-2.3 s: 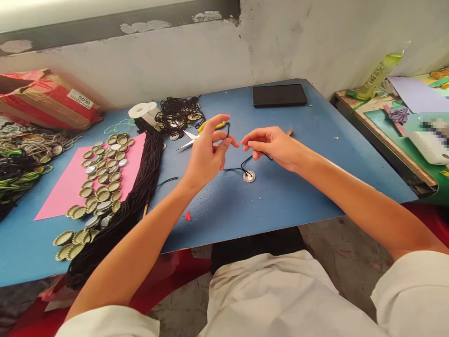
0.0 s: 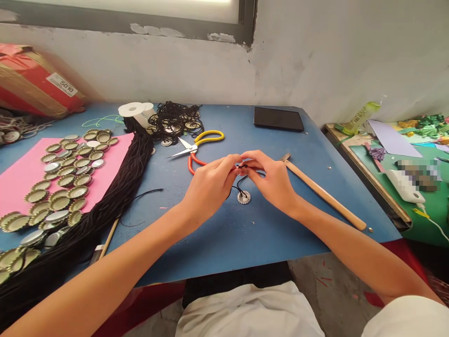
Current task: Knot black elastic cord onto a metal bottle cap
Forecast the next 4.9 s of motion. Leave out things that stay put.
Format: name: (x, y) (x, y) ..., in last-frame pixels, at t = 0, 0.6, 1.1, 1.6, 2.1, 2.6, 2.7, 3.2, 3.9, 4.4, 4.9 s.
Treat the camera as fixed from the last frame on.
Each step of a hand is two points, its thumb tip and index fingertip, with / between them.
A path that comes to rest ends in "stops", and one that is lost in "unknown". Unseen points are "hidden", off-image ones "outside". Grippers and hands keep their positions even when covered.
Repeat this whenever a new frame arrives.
left hand: (235, 168)/(242, 164) (233, 167)/(236, 162) (234, 164)/(235, 168) (233, 166)/(236, 162) (235, 169)/(233, 173) (239, 166)/(234, 169) (239, 166)/(234, 169) (243, 170)/(236, 173) (252, 176)/(240, 178) (253, 177)/(240, 175) (255, 175)/(239, 175)
right hand: (242, 168)/(237, 162) (240, 165)/(243, 167) (232, 172)/(237, 171) (232, 172)/(233, 170) (236, 162)/(242, 174) (239, 170)/(236, 164) (240, 171)/(235, 165) (244, 174)/(235, 176) (244, 172)/(239, 178) (241, 171)/(239, 173) (241, 170)/(238, 169)

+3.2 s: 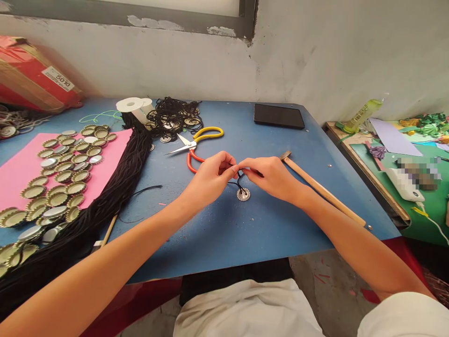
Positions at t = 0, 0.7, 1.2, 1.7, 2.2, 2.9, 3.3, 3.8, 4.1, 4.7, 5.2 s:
left hand: (242, 167)/(235, 170) (251, 173)/(239, 175) (252, 173)/(240, 172) (255, 172)/(239, 171) (248, 167)/(239, 168) (238, 164)/(240, 168) (235, 164)/(235, 169) (234, 168)/(234, 176) (232, 167)/(238, 168) (234, 170)/(236, 178) (240, 170)/(241, 176)
right hand: (244, 171)/(235, 173) (244, 169)/(239, 175) (240, 168)/(238, 169) (240, 167)/(238, 166) (237, 160)/(243, 163) (237, 159)/(242, 165) (240, 164)/(240, 169) (241, 168)/(234, 174) (232, 167)/(238, 178) (242, 166)/(242, 177) (244, 163)/(242, 170)

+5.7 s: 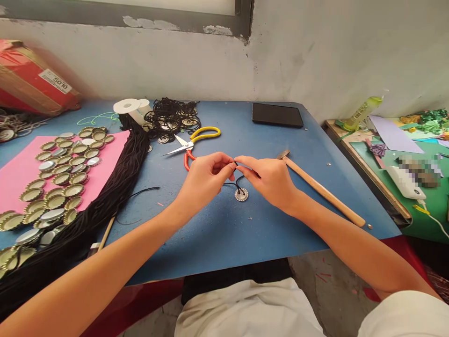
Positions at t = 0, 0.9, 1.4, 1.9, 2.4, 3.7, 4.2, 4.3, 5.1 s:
left hand: (238, 166)/(237, 171) (231, 170)/(234, 174) (229, 170)/(234, 176) (231, 169)/(235, 174) (232, 169)/(236, 177) (236, 170)/(235, 180) (239, 169)/(238, 178) stops
right hand: (238, 166)/(234, 163) (242, 170)/(237, 173) (243, 171)/(235, 173) (241, 171)/(242, 174) (239, 173)/(242, 172) (236, 164)/(245, 169) (241, 163)/(246, 168) (241, 163)/(246, 168) (243, 166)/(239, 169)

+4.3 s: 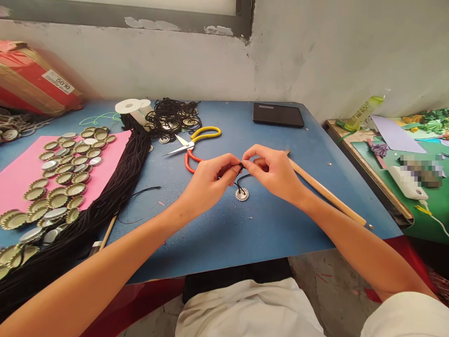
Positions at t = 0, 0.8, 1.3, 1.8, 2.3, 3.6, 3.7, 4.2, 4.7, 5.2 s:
black elastic cord: (239, 178) (239, 179) (240, 179) (240, 178) (241, 177) (242, 177) (242, 177) (242, 177) (240, 179) (212, 154)
left hand: (240, 169)/(238, 177) (241, 167)/(238, 175) (240, 170)/(237, 179) (240, 169)/(236, 176) (238, 164)/(233, 172) (236, 160)/(234, 168) (237, 161)/(234, 169) (239, 168)/(235, 177) (243, 169)/(245, 160) (167, 100)/(164, 112)
right hand: (242, 163)/(247, 167) (244, 166)/(240, 168) (249, 167)/(247, 178) (247, 162)/(244, 168) (250, 156)/(250, 162) (247, 139)/(245, 164) (238, 152)/(245, 167) (247, 158)/(253, 165) (240, 164)/(247, 172) (241, 178)/(251, 183)

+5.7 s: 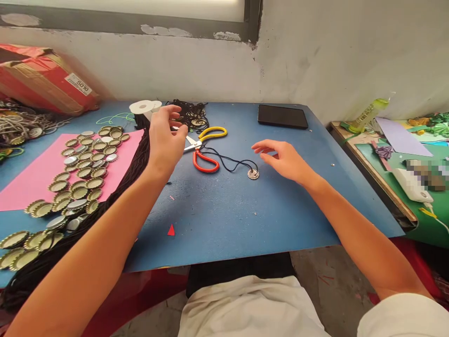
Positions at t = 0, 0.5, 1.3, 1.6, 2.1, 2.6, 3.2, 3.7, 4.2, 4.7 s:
black elastic cord: (226, 161) (232, 162) (233, 167) (232, 166) (237, 171) (249, 154) (254, 163) (250, 174) (251, 167) (251, 166)
metal bottle cap: (253, 174) (249, 173) (246, 162) (241, 159) (242, 165) (237, 161) (236, 159) (241, 167) hidden hidden
left hand: (191, 124)/(184, 117) (223, 149)/(231, 150) (246, 168)/(251, 157) (244, 165)/(244, 155) (245, 172)/(244, 166) (240, 165)/(239, 157) (239, 165)/(239, 155) (244, 170)/(246, 166) (238, 161)/(244, 164) (239, 156)/(240, 162)
right hand: (259, 155)/(250, 153) (253, 174)/(250, 177) (244, 159)/(244, 160) (247, 153)/(250, 152) (247, 167)/(248, 169) (262, 151)/(263, 152) (270, 144)/(273, 141) (233, 167)/(244, 169) (239, 162)/(248, 164) (239, 162)/(249, 164)

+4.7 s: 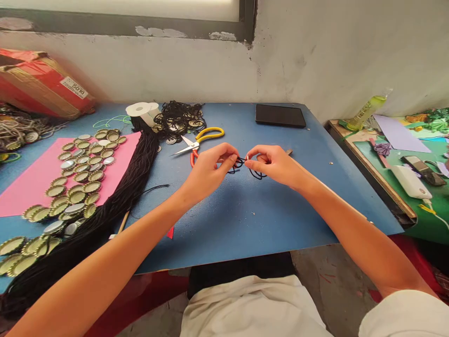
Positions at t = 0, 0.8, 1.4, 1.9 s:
black elastic cord: (249, 167) (254, 155) (247, 150) (246, 156)
left hand: (238, 157)/(238, 162) (235, 157)/(233, 163) (217, 138)/(209, 139) (230, 163)/(225, 161)
right hand: (237, 163)/(248, 164) (250, 144)/(258, 157) (247, 149)/(259, 159) (249, 150)/(259, 158)

